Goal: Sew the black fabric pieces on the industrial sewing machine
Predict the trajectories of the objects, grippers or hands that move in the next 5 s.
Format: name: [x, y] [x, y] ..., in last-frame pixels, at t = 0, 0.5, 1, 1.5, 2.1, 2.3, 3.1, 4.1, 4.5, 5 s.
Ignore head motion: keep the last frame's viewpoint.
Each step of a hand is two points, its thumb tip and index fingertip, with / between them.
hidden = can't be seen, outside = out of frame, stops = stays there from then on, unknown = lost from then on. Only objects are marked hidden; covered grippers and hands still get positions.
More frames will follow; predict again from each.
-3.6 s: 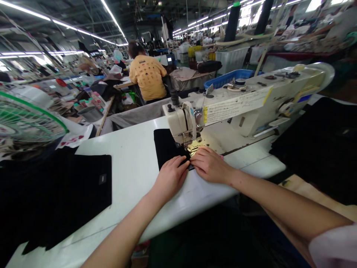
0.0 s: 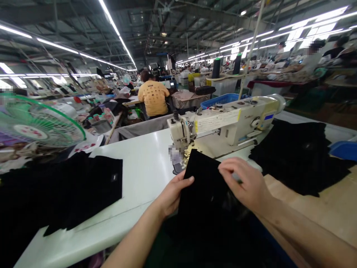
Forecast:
black fabric piece with small label: [205, 190] [211, 194] [203, 195] [198, 200] [185, 192] [181, 194] [185, 197] [182, 183] stops
left hand: [196, 181]/[199, 173] [199, 189]/[203, 181] [197, 178]/[197, 174] [198, 180]/[197, 181] [165, 172]/[162, 174] [160, 175]/[157, 176] [185, 170]/[189, 172] [179, 157]/[179, 159] stops
right hand: [223, 174]/[220, 176] [202, 170]/[204, 168] [200, 179]/[200, 181] [199, 181]/[200, 186] [203, 178]/[206, 178] [202, 173]/[198, 172] [190, 173]/[192, 169] [191, 174]/[185, 173] stops

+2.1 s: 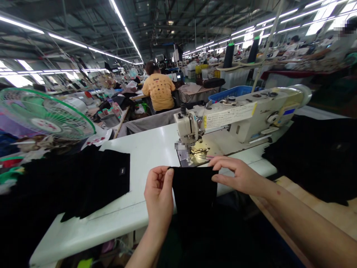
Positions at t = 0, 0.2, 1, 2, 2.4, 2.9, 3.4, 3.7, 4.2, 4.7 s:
black fabric piece with small label: [194, 195] [191, 196] [196, 195] [189, 184] [189, 183] [189, 183] [186, 181] [183, 179] [180, 179] [177, 180]
left hand: [172, 170]/[169, 171] [166, 172]/[163, 173] [192, 168]/[196, 169] [185, 153]/[186, 155] [185, 152]/[186, 154] [185, 151]/[186, 153] [171, 181]/[171, 175] [185, 219]/[179, 218] [177, 215]/[177, 219] [175, 217]/[174, 226]
right hand: [212, 177]/[215, 177] [211, 172]/[206, 171] [198, 171]/[200, 166] [198, 171]/[192, 169] [198, 171]/[191, 169] [197, 170]/[191, 169] [206, 183]/[191, 178] [191, 212]/[181, 210] [189, 205]/[186, 208] [183, 213]/[175, 213]

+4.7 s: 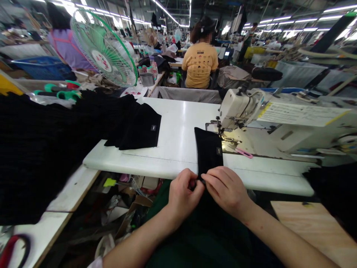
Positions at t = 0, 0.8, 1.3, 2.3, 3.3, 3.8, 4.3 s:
black fabric piece with small label: [209, 152] [217, 151] [223, 156] [230, 152] [227, 137] [227, 124] [223, 116]
left hand: [196, 180]/[195, 186] [203, 179]/[204, 187] [198, 182]/[201, 190] [225, 178]/[225, 179] [222, 155]/[226, 148] [220, 153]/[222, 150] [218, 144]/[219, 142]
right hand: [209, 181]/[202, 177] [210, 182]/[203, 178] [231, 180]/[231, 186] [232, 175]/[230, 184] [229, 170]/[226, 171] [225, 154]/[222, 155] [223, 143]/[220, 143]

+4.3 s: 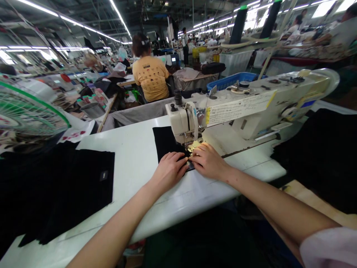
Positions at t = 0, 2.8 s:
black fabric piece with small label: [168, 147] [106, 174]
left hand: [187, 166]/[189, 161] [176, 189]/[173, 169]
right hand: [192, 161]/[190, 162] [315, 153]/[307, 157]

